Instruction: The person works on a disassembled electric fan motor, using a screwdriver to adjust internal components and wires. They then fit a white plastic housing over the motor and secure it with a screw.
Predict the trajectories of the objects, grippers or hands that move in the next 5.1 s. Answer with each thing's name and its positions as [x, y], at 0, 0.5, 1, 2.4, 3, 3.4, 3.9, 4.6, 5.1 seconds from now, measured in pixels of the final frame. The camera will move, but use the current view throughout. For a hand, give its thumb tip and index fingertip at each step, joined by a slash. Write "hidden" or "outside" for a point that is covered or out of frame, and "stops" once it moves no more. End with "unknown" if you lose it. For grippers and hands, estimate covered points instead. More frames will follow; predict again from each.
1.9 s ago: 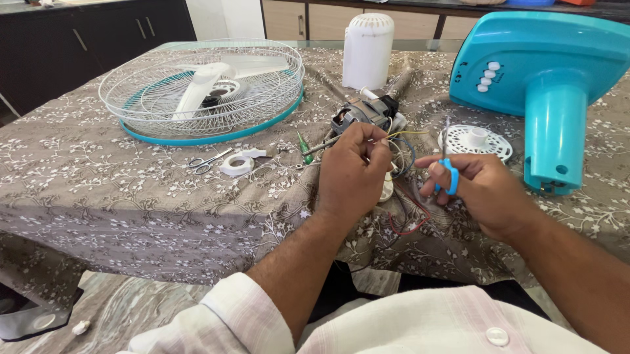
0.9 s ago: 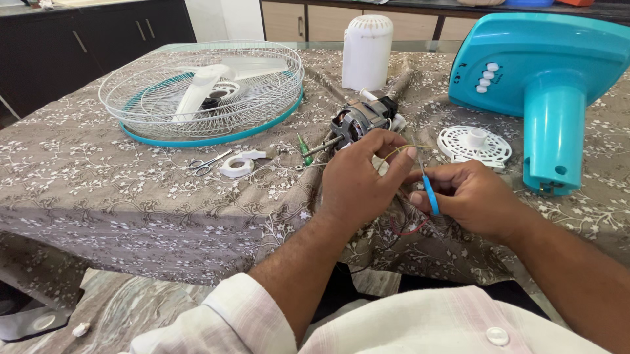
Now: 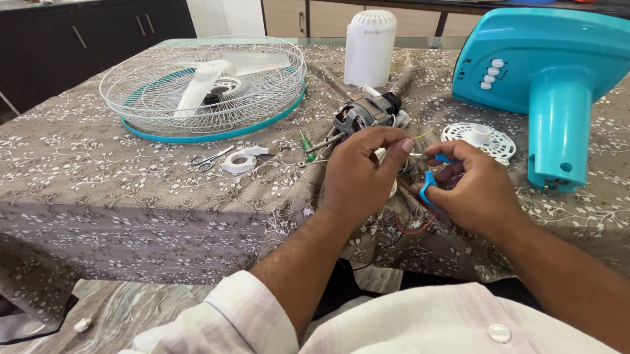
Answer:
blue-handled scissors: [429, 171] [456, 144] [433, 165] [441, 165] [445, 169] stops
left hand: [406, 145]/[403, 139] [398, 137]/[398, 134] [410, 129]/[411, 133] [420, 135]/[418, 138] [418, 141]/[417, 143] [416, 145]/[415, 142] [419, 144]/[416, 143] [420, 136]/[417, 152] [422, 141]/[418, 149]
right hand: [420, 191]/[431, 157] [453, 138]/[433, 156] [421, 163]/[415, 190] [421, 188]/[430, 177] [423, 198]/[444, 187] [424, 202]/[451, 198] [427, 201]/[445, 196] [422, 192]/[437, 187] [424, 202]/[451, 196]

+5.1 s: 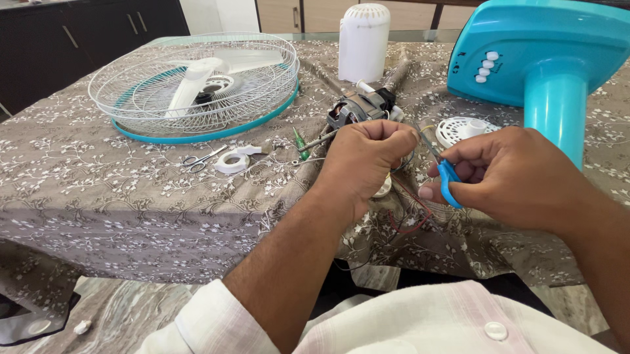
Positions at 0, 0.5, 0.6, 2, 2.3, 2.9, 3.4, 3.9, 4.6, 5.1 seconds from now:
blue-handled scissors: [442, 165] [441, 166] [440, 168] [446, 163] [449, 155] [470, 119] [468, 128] [489, 130] [462, 152] [464, 152]
bundle of coloured motor wires: [406, 182] [405, 182] [405, 183] [406, 183] [406, 184] [409, 188] [408, 188] [396, 183] stops
left hand: [416, 135]/[413, 143] [412, 133]/[412, 141] [412, 133]/[412, 142] [415, 134]/[415, 141] [414, 127]/[417, 134] [425, 147]/[425, 153] [431, 145]/[425, 132] [340, 80]/[331, 75] [337, 97]/[332, 79] [349, 109]/[346, 118]
right hand: [419, 198]/[447, 191] [419, 194]/[441, 193] [420, 196]/[438, 192] [421, 193]/[441, 182] [427, 172]/[440, 168] [446, 140]/[446, 118] [440, 148]/[443, 131] [462, 137]/[464, 134] [440, 165]/[442, 162] [441, 167]/[441, 163]

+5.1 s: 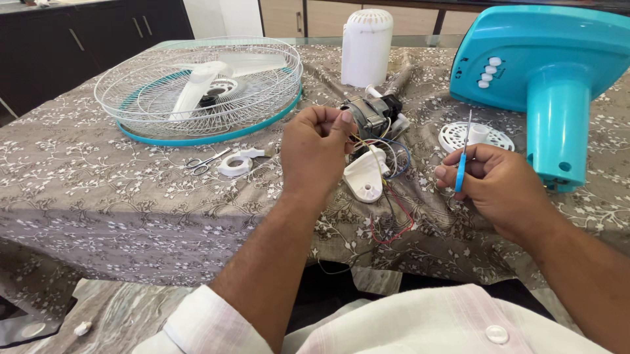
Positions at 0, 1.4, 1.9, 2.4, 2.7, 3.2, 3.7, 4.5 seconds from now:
blue-handled scissors: [464, 157] [465, 156] [466, 158] [464, 157] [464, 159] [483, 150] [492, 147] [489, 148]
bundle of coloured motor wires: [395, 189] [394, 192] [396, 189] [410, 193] [427, 191] [411, 197] [408, 198] [403, 203]
left hand: [349, 114]/[347, 123] [320, 95]/[321, 111] [366, 147]/[362, 148] [434, 195]/[407, 184] [437, 214]/[419, 209] [418, 169]/[404, 181] [426, 131]/[418, 152] [436, 128]/[436, 139]
right hand: [441, 172]/[441, 168] [446, 169]/[447, 163] [445, 171]/[447, 165] [443, 171]/[444, 165] [444, 171]/[444, 164] [463, 157]/[462, 153] [472, 149]/[470, 149] [470, 153]/[470, 150]

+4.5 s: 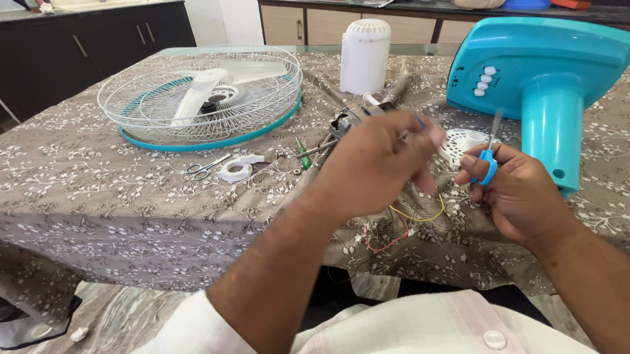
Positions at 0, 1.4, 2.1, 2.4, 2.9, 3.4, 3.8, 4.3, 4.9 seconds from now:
blue-handled scissors: [487, 155] [413, 138] [243, 138] [204, 153] [205, 170] [204, 178] stops
metal fan motor: [354, 118] [354, 118] [354, 118] [354, 118] [354, 118] [354, 118] [360, 130] [346, 121] [347, 122]
white plastic mounting bracket: [347, 189] [347, 189] [347, 189] [347, 189] [347, 189] [347, 189] [347, 189] [367, 160] [394, 134]
bundle of coloured motor wires: [404, 208] [393, 213] [388, 213] [387, 213] [389, 211] [391, 213] [392, 219] [439, 187] [436, 150]
left hand: [435, 136]/[435, 146] [433, 167]/[418, 154] [273, 154]/[238, 129] [224, 170]/[201, 163] [219, 181]/[211, 156] [331, 151]/[321, 127] [339, 142]/[323, 135] [333, 138]/[311, 135] [333, 138]/[309, 136]
right hand: [469, 160]/[469, 156] [417, 152]/[410, 145] [391, 185]/[391, 186] [392, 188]/[392, 186] [398, 185]/[395, 182] [380, 165]/[399, 156] [371, 207]/[407, 206] [424, 160]/[419, 167] [461, 139]/[459, 137]

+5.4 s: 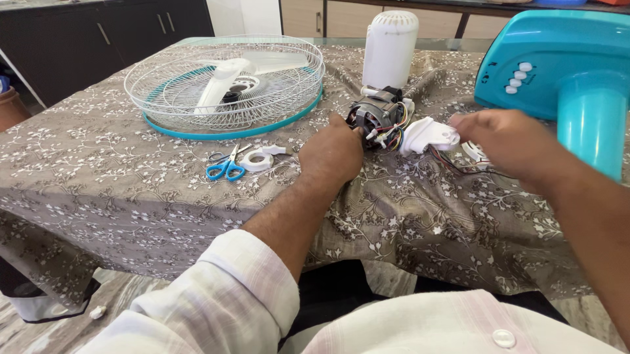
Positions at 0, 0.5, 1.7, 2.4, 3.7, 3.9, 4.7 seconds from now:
white plastic mounting bracket: [429, 136] [437, 134] [446, 149] [453, 144] [454, 147] [454, 153] [442, 133]
bundle of coloured motor wires: [463, 168] [464, 158] hidden [473, 152] [510, 147] [515, 148] [499, 135]
left hand: [360, 130]/[334, 128] [366, 133]/[343, 131] [431, 169]/[430, 149] [430, 162]/[430, 147] [428, 159]/[428, 144] [433, 165]/[433, 148] [421, 154]/[414, 137]
right hand: [453, 122]/[456, 130] [438, 153]/[453, 119] [461, 153]/[451, 138] [463, 144]/[472, 155] [566, 142]/[569, 156] [589, 137]/[592, 142] [572, 122]/[606, 112]

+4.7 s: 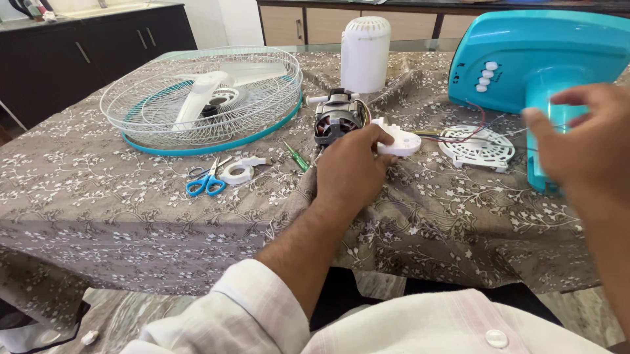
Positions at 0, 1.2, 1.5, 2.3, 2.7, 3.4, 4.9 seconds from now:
metal fan motor: [340, 120] [346, 118] [346, 118] [334, 108] [352, 105] stops
white plastic mounting bracket: [398, 141] [399, 165] [392, 156] stops
bundle of coloured motor wires: [463, 137] [434, 176] [437, 168] stops
white plastic motor housing: [365, 55] [365, 55] [365, 55] [365, 55] [365, 55] [403, 8] [416, 33]
left hand: [393, 159]/[385, 142] [403, 169]/[390, 164] [390, 147]/[381, 140] [335, 133]/[315, 121] [343, 91]/[321, 86] [353, 33]/[351, 47] [325, 102]/[319, 107]
right hand: [531, 120]/[561, 109] [454, 167]/[462, 151] [449, 170]/[487, 127] [458, 162]/[473, 147] [428, 124]/[457, 94] [426, 39]/outside [474, 33]/[449, 34]

